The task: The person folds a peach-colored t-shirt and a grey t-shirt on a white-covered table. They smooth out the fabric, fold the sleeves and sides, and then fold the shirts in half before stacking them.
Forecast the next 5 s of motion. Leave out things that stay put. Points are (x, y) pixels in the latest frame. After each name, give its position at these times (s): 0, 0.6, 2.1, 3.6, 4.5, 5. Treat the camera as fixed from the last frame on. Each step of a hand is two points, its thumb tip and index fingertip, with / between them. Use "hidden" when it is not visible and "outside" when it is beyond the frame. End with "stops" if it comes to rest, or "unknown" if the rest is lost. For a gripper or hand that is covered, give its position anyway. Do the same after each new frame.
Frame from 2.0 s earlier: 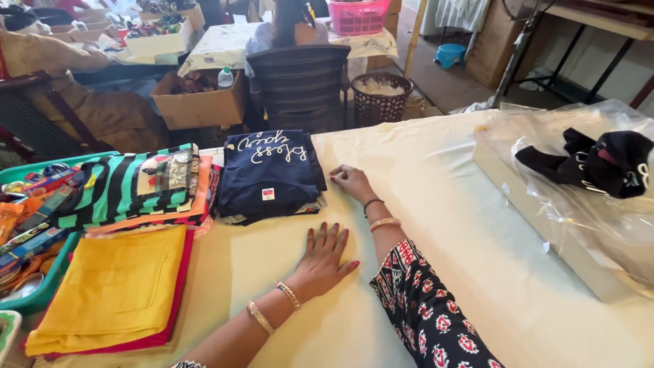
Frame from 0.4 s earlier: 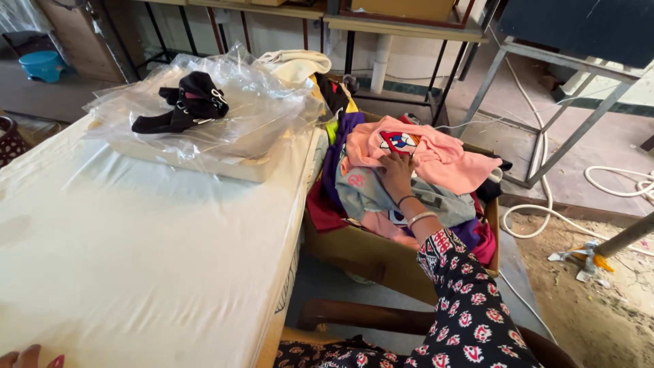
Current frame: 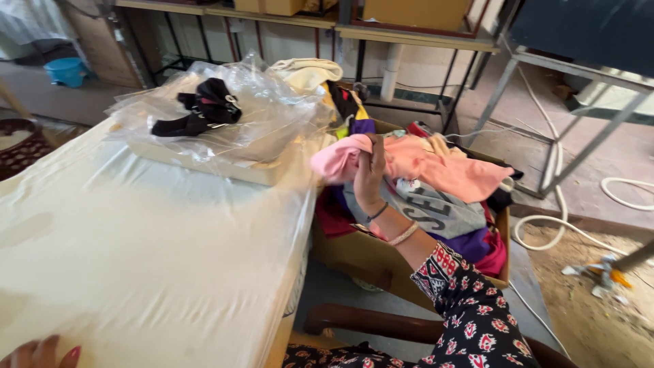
peach t-shirt: (414, 164) outside (69, 355) outside outside outside
right hand: (362, 147)/(361, 140) (49, 280)/(47, 265) (151, 208)/(132, 202) outside outside (217, 267)/(213, 265)

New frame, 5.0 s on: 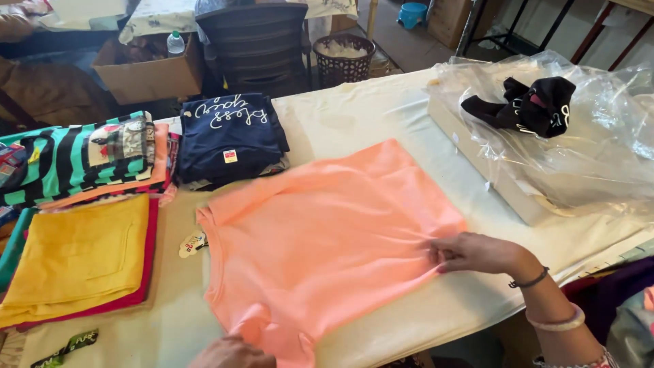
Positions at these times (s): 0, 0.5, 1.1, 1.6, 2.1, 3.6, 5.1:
peach t-shirt: (322, 240) (328, 240) (323, 221) (321, 229) (330, 233) (323, 233) (323, 210)
left hand: (259, 352)/(253, 349) (230, 223)/(209, 189) (223, 183)/(209, 169) (248, 251)/(242, 229) (252, 253)/(237, 228) (255, 270)/(243, 233) (210, 269)/(208, 254)
right hand: (436, 253)/(430, 246) (396, 158)/(401, 136) (401, 142)/(394, 129) (396, 167)/(391, 151) (426, 177)/(426, 162) (447, 261)/(439, 239) (443, 207)/(440, 189)

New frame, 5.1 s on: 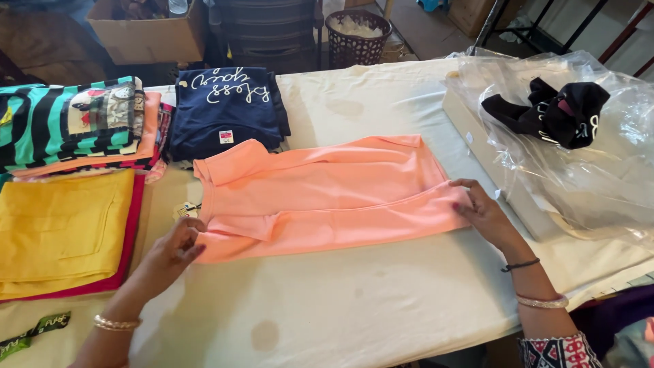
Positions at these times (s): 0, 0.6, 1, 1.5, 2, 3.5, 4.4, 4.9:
left hand: (206, 251)/(205, 236) (198, 251)/(208, 240) (219, 194)/(209, 168) (217, 156)/(211, 151) (258, 243)/(268, 217) (279, 250)/(277, 212) (279, 251)/(278, 212) (278, 251)/(270, 213)
right hand: (453, 207)/(451, 187) (450, 204)/(447, 188) (427, 162)/(442, 156) (417, 151)/(413, 137) (426, 152)/(432, 137) (440, 204)/(457, 177) (443, 160)/(431, 142) (369, 167)/(366, 145)

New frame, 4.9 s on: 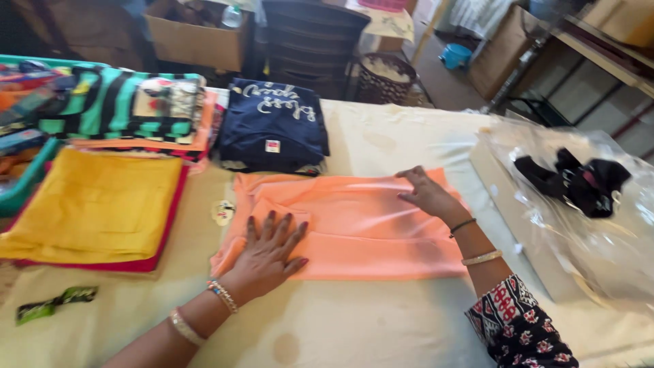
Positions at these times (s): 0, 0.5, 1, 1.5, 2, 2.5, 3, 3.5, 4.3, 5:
left hand: (304, 260)/(302, 222) (309, 261)/(310, 224) (307, 259)/(305, 220) (302, 257)/(298, 214) (248, 211)/(242, 200) (250, 216)/(246, 203) (276, 200)/(272, 178) (269, 147)/(262, 140) (251, 178)/(243, 173) (241, 168)/(230, 162)
right hand: (399, 196)/(399, 175) (348, 175)/(348, 169) (347, 198)/(347, 184) (453, 214)/(462, 196) (462, 222)/(464, 206) (375, 208)/(373, 196) (423, 190)/(432, 176) (433, 183)/(438, 165) (454, 181)/(450, 184) (441, 179)/(441, 175)

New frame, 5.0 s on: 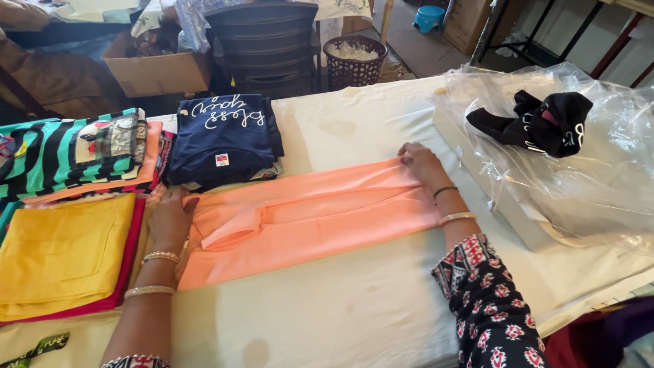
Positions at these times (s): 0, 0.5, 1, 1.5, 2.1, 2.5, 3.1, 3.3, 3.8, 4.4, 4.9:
peach t-shirt: (307, 218) (310, 217) (315, 214) (309, 217) (307, 218) (316, 215) (312, 216) (309, 216) (309, 220) (270, 225) (260, 231)
left hand: (194, 194)/(182, 190) (241, 217)/(240, 196) (246, 237)/(242, 218) (224, 194)/(228, 208) (178, 193)/(183, 185) (192, 193)/(190, 187) (265, 222)/(261, 196) (264, 220)/(260, 195) (280, 223)/(279, 196) (187, 174)/(229, 179) (232, 194)/(216, 178)
right hand: (402, 158)/(402, 154) (380, 170)/(390, 166) (388, 168)/(400, 166) (381, 176)/(391, 175) (372, 174)/(380, 171) (322, 204)/(325, 197) (399, 173)/(421, 161) (395, 182)/(414, 158) (401, 193)/(388, 171) (294, 164)/(280, 154) (251, 173)/(249, 170)

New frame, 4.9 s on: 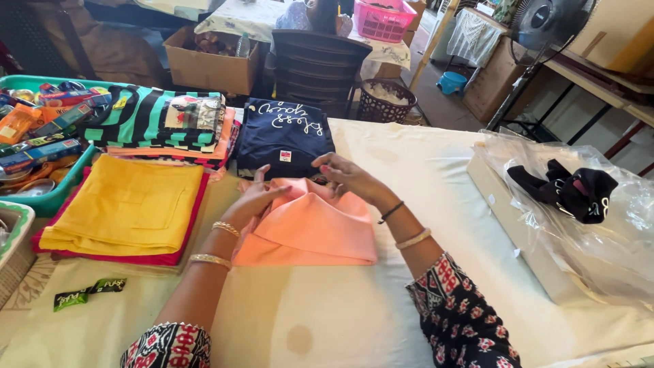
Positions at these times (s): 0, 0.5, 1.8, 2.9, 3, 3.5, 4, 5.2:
left hand: (286, 185)/(268, 169) (300, 215)/(285, 206) (277, 212)/(270, 188) (290, 252)/(301, 225) (281, 250)/(292, 231) (277, 236)/(274, 232) (266, 184)/(262, 178) (270, 225)/(266, 195)
right hand: (322, 168)/(314, 166) (349, 188)/(350, 185) (333, 201)/(337, 196) (354, 192)/(357, 183) (355, 192)/(358, 182) (359, 190)/(358, 185) (346, 266)/(347, 250) (325, 213)/(333, 187)

